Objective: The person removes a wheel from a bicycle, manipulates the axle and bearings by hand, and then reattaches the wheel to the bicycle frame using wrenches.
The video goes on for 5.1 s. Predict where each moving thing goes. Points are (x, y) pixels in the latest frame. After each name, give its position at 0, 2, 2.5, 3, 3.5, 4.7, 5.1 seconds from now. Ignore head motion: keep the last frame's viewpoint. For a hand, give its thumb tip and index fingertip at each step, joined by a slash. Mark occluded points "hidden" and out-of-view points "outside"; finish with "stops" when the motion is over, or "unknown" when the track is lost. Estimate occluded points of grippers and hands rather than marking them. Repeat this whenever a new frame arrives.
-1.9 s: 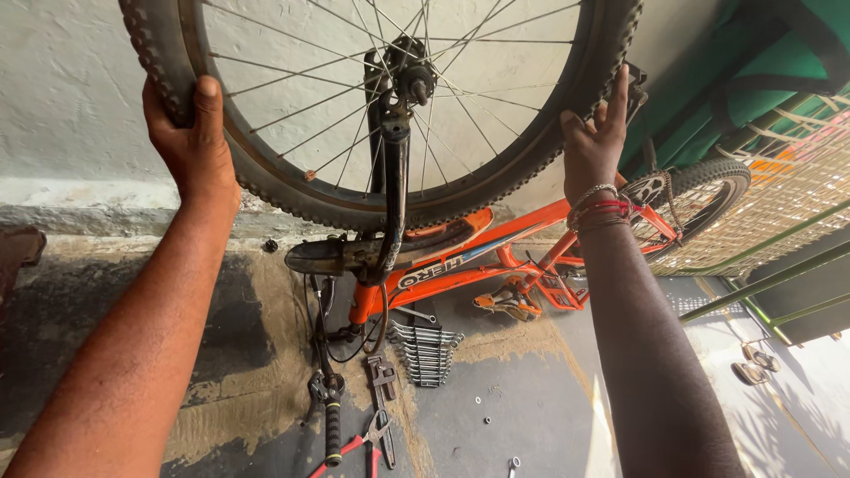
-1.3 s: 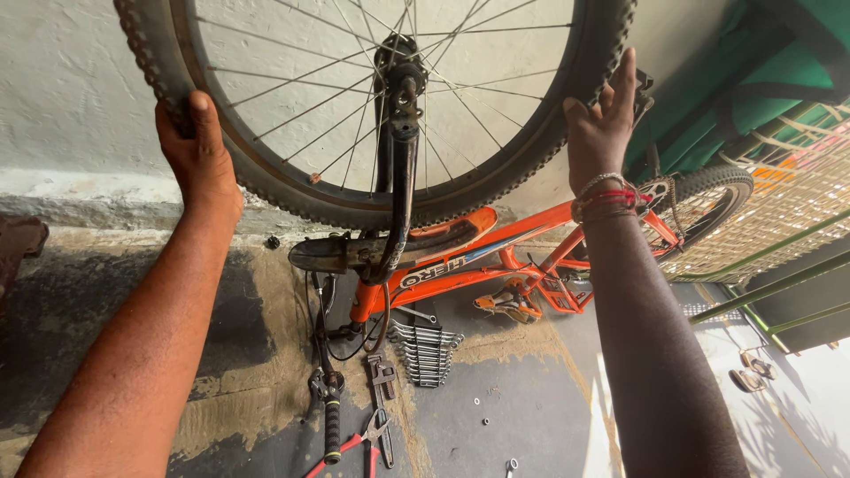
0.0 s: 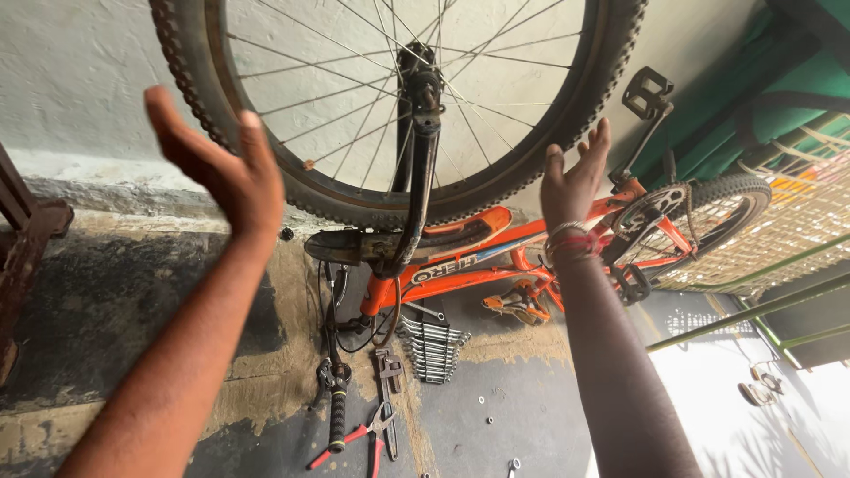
small metal washer: (481, 400) (481, 400) hidden hidden hidden (435, 111) (417, 109)
right hand: (554, 149)/(605, 118) (474, 421)/(469, 401) (457, 430)/(457, 425) (447, 424)/(449, 424) (463, 344)/(460, 330) (445, 114)/(449, 103) (429, 119)/(424, 107)

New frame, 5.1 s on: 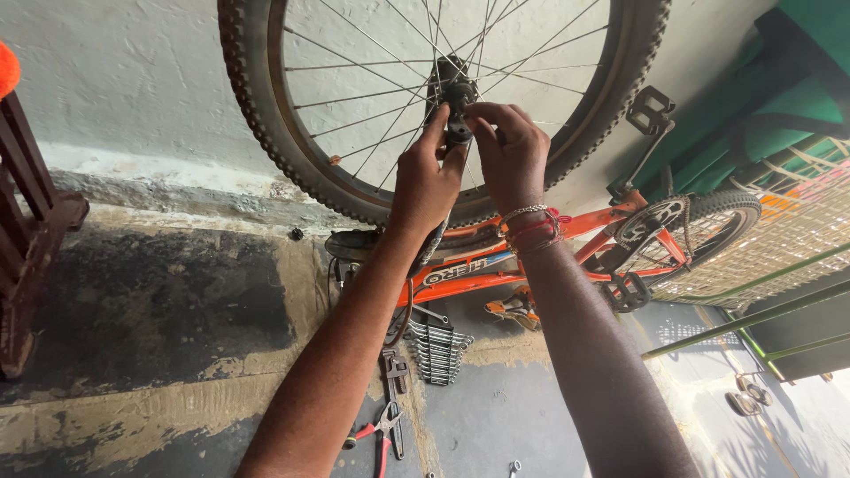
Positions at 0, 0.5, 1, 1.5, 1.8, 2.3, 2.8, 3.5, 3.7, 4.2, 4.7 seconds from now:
left hand: (464, 146)/(444, 106) (463, 145)/(448, 103) (457, 143)/(446, 107) (456, 144)/(446, 107) (454, 132)/(446, 102) (453, 137)/(458, 104) (455, 143)/(457, 105) (460, 148)/(456, 104) (457, 144)/(449, 102) (508, 175)/(514, 152) (522, 212)/(510, 207)
right hand: (475, 121)/(473, 110) (473, 123)/(473, 107) (467, 117)/(474, 104) (460, 121)/(475, 103) (466, 130)/(469, 107) (477, 131)/(481, 104) (481, 144)/(476, 103) (479, 155)/(474, 110) (497, 172)/(500, 137) (507, 222)/(499, 198) (542, 241)/(544, 201)

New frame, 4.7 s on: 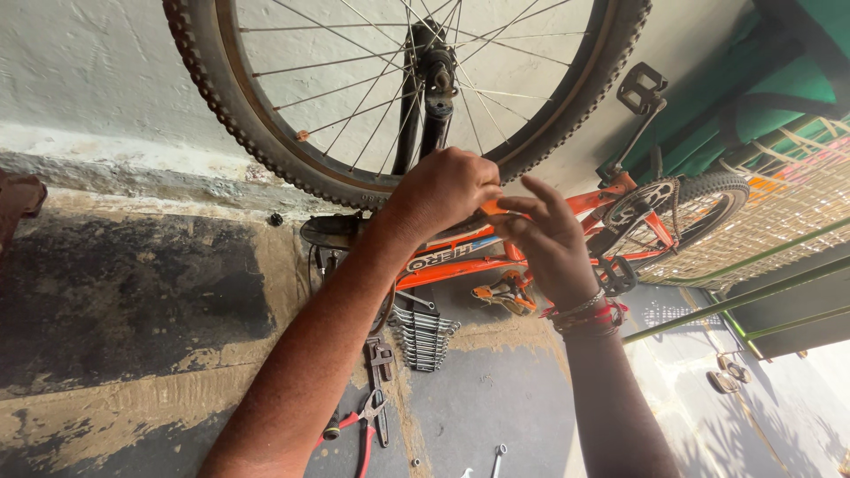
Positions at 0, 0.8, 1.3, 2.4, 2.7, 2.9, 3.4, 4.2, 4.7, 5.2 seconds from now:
small metal axle nut: hidden (524, 218) (512, 191) (441, 88) stops
left hand: (499, 194)/(487, 189) (458, 124)/(453, 77) (452, 125)/(408, 73) (449, 135)/(417, 72) stops
right hand: (521, 223)/(522, 182) (534, 212)/(549, 184) (516, 201)/(522, 181) (444, 93)/(452, 83) (443, 93)/(453, 84) (443, 92)/(453, 83) (437, 86)/(456, 92) (440, 97)/(461, 96) (488, 134)/(466, 91) (480, 110)/(450, 73)

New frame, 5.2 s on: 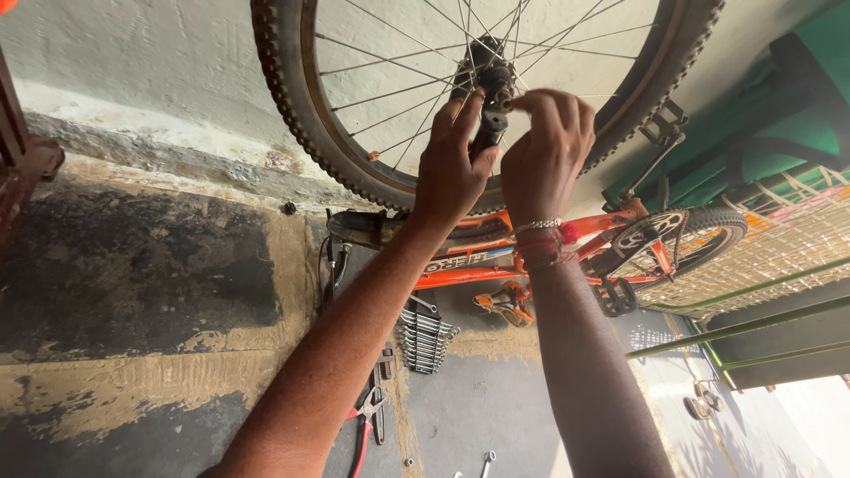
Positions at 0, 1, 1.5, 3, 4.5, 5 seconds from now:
black bicycle fork and handlebar assembly: (393, 231) (393, 231) (393, 231) (393, 231) (421, 233) (420, 232)
left hand: (497, 149)/(477, 87) (498, 152)/(477, 90) (499, 150)/(477, 89) (484, 150)/(472, 108) (479, 169)/(467, 164) (480, 174)/(465, 165)
right hand: (538, 129)/(517, 90) (542, 150)/(526, 102) (546, 148)/(526, 119) (498, 104)/(510, 87) (491, 87)/(508, 101) (494, 82)/(509, 103)

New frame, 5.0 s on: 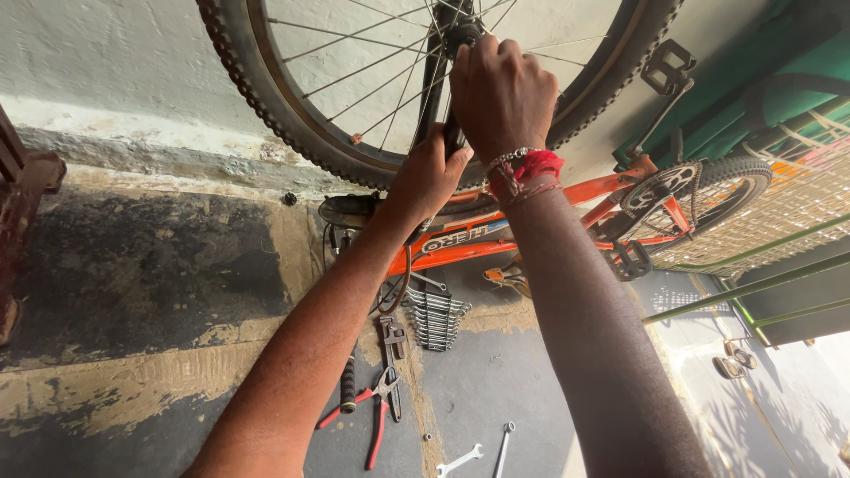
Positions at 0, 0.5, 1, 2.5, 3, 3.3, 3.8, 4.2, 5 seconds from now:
bicycle front wheel with knobby tire: (453, 21) (453, 21) (450, 23) (439, 19) (403, 37) (399, 52) (393, 67) (382, 76) (354, 94)
black bicycle fork and handlebar assembly: (408, 215) (413, 216) (413, 220) (418, 209) (414, 211) (419, 218) (420, 215) (430, 216) (439, 212)
left hand: (469, 149)/(454, 141) (468, 152)/(453, 146) (381, 62)/(374, 26) (314, 120)/(253, 85) (351, 170)/(275, 131) (361, 184)/(285, 139) (352, 165)/(285, 117) (329, 164)/(246, 98) (307, 173)/(250, 123)
right hand: (467, 48)/(486, 69) (470, 54)/(490, 67) (435, 78)/(480, 65) (440, 99)/(491, 52) (444, 100)/(481, 73) (454, 109)/(494, 89) (455, 116)/(486, 103) (367, 374)/(376, 370) (367, 384)/(384, 365)

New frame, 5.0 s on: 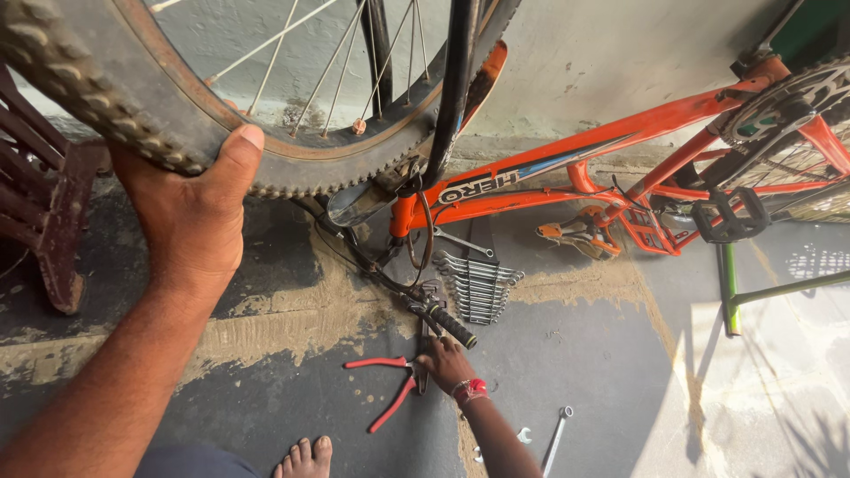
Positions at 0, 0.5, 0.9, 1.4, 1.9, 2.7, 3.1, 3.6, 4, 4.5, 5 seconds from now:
bicycle front wheel with knobby tire: (286, 46) (286, 28) (292, 37) (316, 42) (341, 17) (485, 3) (500, 15) (512, 20) (490, 16) (461, 22) outside
black bicycle fork and handlebar assembly: (417, 178) (417, 178) (417, 178) (421, 174) (414, 187) (380, 177) (386, 179) (386, 192) (371, 200) (351, 136) (389, 184)
steel pipe wrench: (426, 332) (430, 331) (467, 325) (517, 425) stops
red-handled pliers: (401, 376) (404, 377) (426, 375) stops
left hand: (249, 144)/(186, 98) (247, 142)/(184, 95) (257, 140)/(192, 89) (284, 155)/(196, 99) (358, 212)/(257, 164) (498, 298)/(461, 174) (535, 290)/(491, 161) (503, 330)/(487, 191) (509, 354)/(490, 167) (384, 223)/(409, 145) (336, 259)/(324, 227)
right hand: (416, 359)/(434, 341) (423, 341)/(436, 344) (477, 342)/(481, 341) (498, 336)/(501, 338) (474, 283)/(502, 254) (474, 106)/(517, 44) (479, 116)/(523, 61) (485, 103)/(532, 51) (591, 168)/(668, 78) (436, 172)/outside (428, 153)/outside

